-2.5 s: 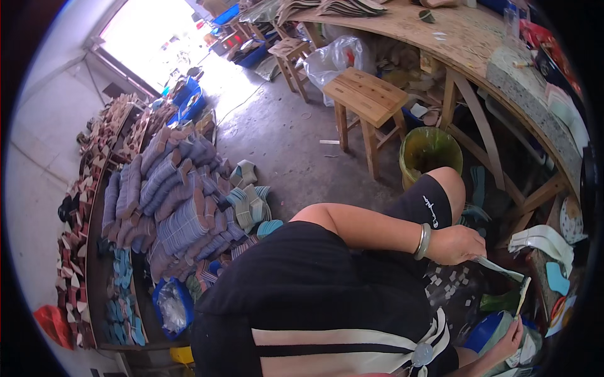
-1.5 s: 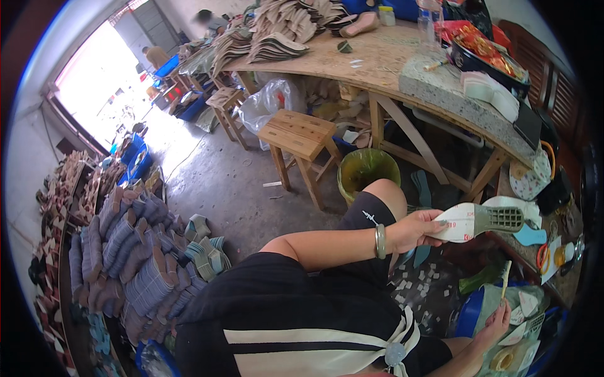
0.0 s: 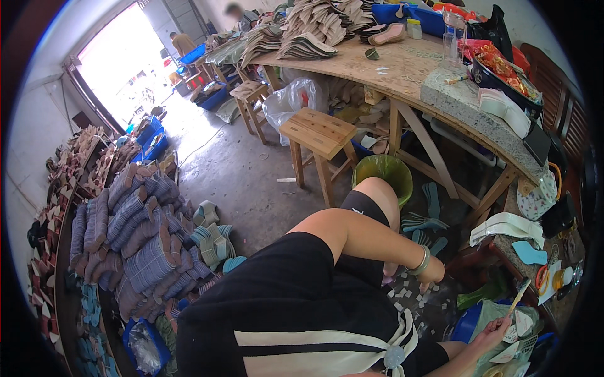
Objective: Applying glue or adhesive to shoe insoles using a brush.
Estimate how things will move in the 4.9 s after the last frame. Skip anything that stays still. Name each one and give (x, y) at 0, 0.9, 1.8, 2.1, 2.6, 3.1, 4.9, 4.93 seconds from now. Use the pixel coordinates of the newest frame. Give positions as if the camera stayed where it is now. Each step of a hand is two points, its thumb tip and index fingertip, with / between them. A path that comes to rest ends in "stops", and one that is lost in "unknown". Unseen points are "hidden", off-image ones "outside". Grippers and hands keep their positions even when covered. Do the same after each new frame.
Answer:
blue insole with white and olive underside: hidden (430, 271) (444, 251) (446, 243) (461, 246) (465, 249) (463, 253) (462, 253)
left hand: (424, 292)/(426, 283) (435, 265)/(430, 258) (428, 269)/(426, 271) (430, 262)/(425, 264) (439, 263)/(434, 270) (440, 267)/(435, 272) stops

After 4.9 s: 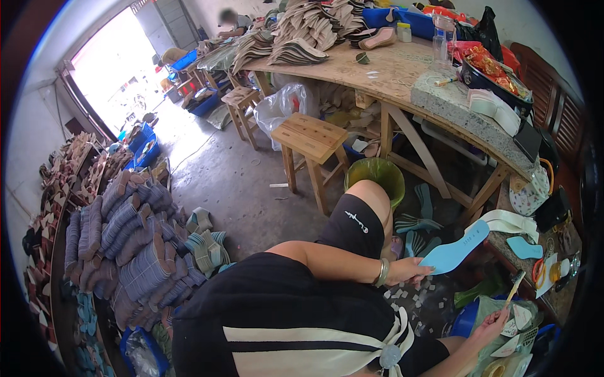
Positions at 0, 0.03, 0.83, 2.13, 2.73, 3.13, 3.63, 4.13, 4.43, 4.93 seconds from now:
small glue brush: (513, 290) (513, 290) (511, 287) (507, 276) (510, 283) (509, 281) (509, 292) (506, 268) (483, 265) (473, 262)
blue insole with white and olive underside: (457, 251) (456, 251) (454, 254) (449, 247) (452, 252) (452, 240) (470, 237) (469, 254) (463, 252) (461, 251)
left hand: (433, 268)/(428, 273) (433, 268)/(428, 273) (431, 267)/(424, 273) (427, 263)/(419, 267) (425, 261)/(417, 266) (429, 254)/(423, 258) (442, 248)/(441, 245) (443, 255)/(446, 251) (440, 252)/(443, 247) (436, 251)/(440, 247)
right hand: (506, 309)/(506, 306) (506, 309)/(506, 306) (507, 305)/(506, 301) (505, 294)/(503, 295) (505, 295)/(504, 295) (504, 297)/(504, 296) (498, 317)/(502, 311) (500, 286)/(505, 282) (478, 282)/(482, 279) (470, 281)/(474, 277)

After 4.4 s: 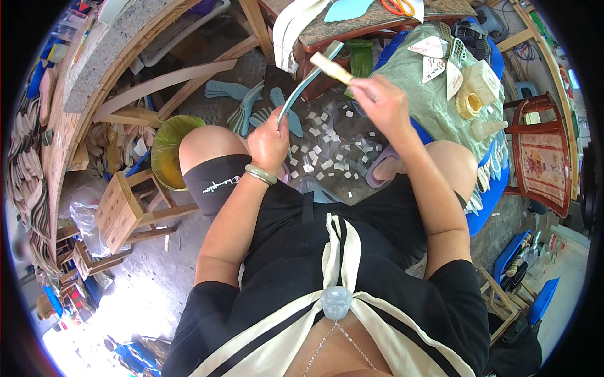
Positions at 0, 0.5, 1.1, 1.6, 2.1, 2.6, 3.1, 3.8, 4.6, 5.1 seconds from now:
small glue brush: (338, 73) (325, 85) (368, 76) (426, 73) (480, 110) (476, 114) (379, 130) (403, 90) (338, 139) (391, 91)
blue insole with white and olive underside: (304, 85) (299, 89) (291, 85) (316, 77) (385, 99) (383, 107) (361, 110) (361, 138) (360, 135) (351, 146)
left hand: (285, 117)/(283, 108) (282, 122)/(280, 113) (268, 127)/(266, 120) (283, 119)/(284, 122) (325, 131)/(322, 134) (325, 138)/(321, 141) (318, 135)/(317, 140) (306, 159)/(308, 164) (318, 158)/(313, 167) (306, 163)/(307, 168)
right hand: (357, 89)/(357, 83) (347, 101)/(346, 93) (386, 87)/(384, 84) (444, 98)/(444, 92) (486, 116)/(487, 116) (482, 125)/(482, 125) (402, 149)/(402, 141) (425, 105)/(425, 99) (369, 144)/(366, 138) (409, 106)/(409, 100)

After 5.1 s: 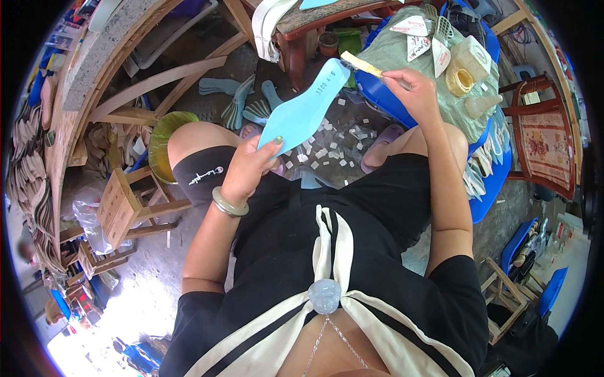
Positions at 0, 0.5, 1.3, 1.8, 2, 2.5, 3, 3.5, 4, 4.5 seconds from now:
small glue brush: (367, 67) (327, 112) (449, 67) (470, 87) (469, 84) (417, 37) (427, 45) (429, 45) (440, 57) (473, 94)
blue insole with white and olive underside: (305, 109) (290, 86) (397, 27) (445, 27) stops
blue insole with white and olive underside: (319, 2) (319, 2) (319, 2) (319, 2) (319, 2) (319, 2) (319, 2) (319, 2) outside outside
left hand: (281, 142)/(284, 148) (275, 117)/(283, 130) (364, 51)/(361, 52) (406, 48)/(412, 37) (366, 41)/(370, 27) (317, 31)/(312, 10) (327, 18)/(318, 2) (331, 14)/(326, 7) (330, 14)/(322, 7) (318, 7)/(310, 6)
right hand: (388, 80)/(387, 74) (354, 127)/(351, 120) (454, 102)/(452, 95) (469, 115)/(471, 106) (469, 109)/(464, 98) (425, 61)/(415, 55) (432, 68)/(423, 59) (435, 71)/(427, 61) (448, 78)/(439, 73) (476, 116)/(472, 111)

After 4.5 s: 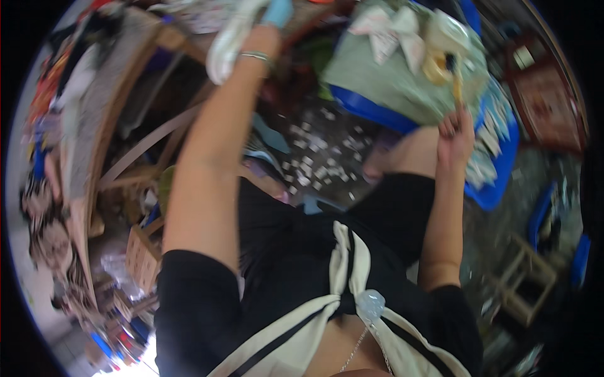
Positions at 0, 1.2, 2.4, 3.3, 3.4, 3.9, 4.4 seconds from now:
small glue brush: (456, 83) (454, 73) (340, 62) (299, 112) (319, 91) (358, 92) (328, 25)
blue insole with white and olive underside: (277, 13) (294, 68) (245, 102) (278, 107) (276, 111) (255, 100) (236, 91)
left hand: (273, 34)/(266, 34) (281, 104)/(283, 95) (257, 118)/(265, 106) (280, 130)/(281, 121) (278, 132)/(278, 123) (259, 126)/(262, 119) (234, 120)/(244, 126)
right hand: (464, 108)/(459, 103) (458, 80)/(462, 79) (363, 86)/(365, 78) (330, 126)/(328, 118) (343, 110)/(343, 102) (383, 97)/(383, 93) (357, 49)/(355, 39)

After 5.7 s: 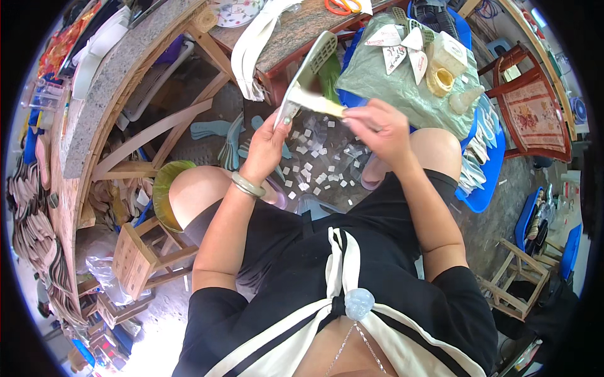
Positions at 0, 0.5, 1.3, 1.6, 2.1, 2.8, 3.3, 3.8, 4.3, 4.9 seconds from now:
small glue brush: (322, 106) (404, 60) (450, 81) (452, 85) (404, 98) (393, 74) (388, 82) (340, 107) (400, 82) (401, 60)
blue insole with white and olive underside: (302, 81) (299, 82) (326, 75) (331, 76) (326, 78) (333, 94) (344, 108) (344, 108) (340, 92) (340, 87)
left hand: (287, 119)/(291, 114) (273, 120)/(277, 110) (308, 104)/(308, 106) (313, 107)/(314, 107) (310, 107)/(312, 105) (307, 119)/(310, 117) (315, 127)/(317, 123) (314, 129)/(316, 124) (309, 122)/(313, 120) (311, 114)/(316, 112)
right hand: (360, 116)/(357, 108) (417, 75)/(418, 71) (458, 86)/(459, 85) (461, 91)/(462, 91) (421, 115)/(420, 110) (412, 92)/(413, 86) (412, 89)/(411, 83) (370, 115)/(366, 109) (416, 94)/(416, 89) (417, 81)/(418, 76)

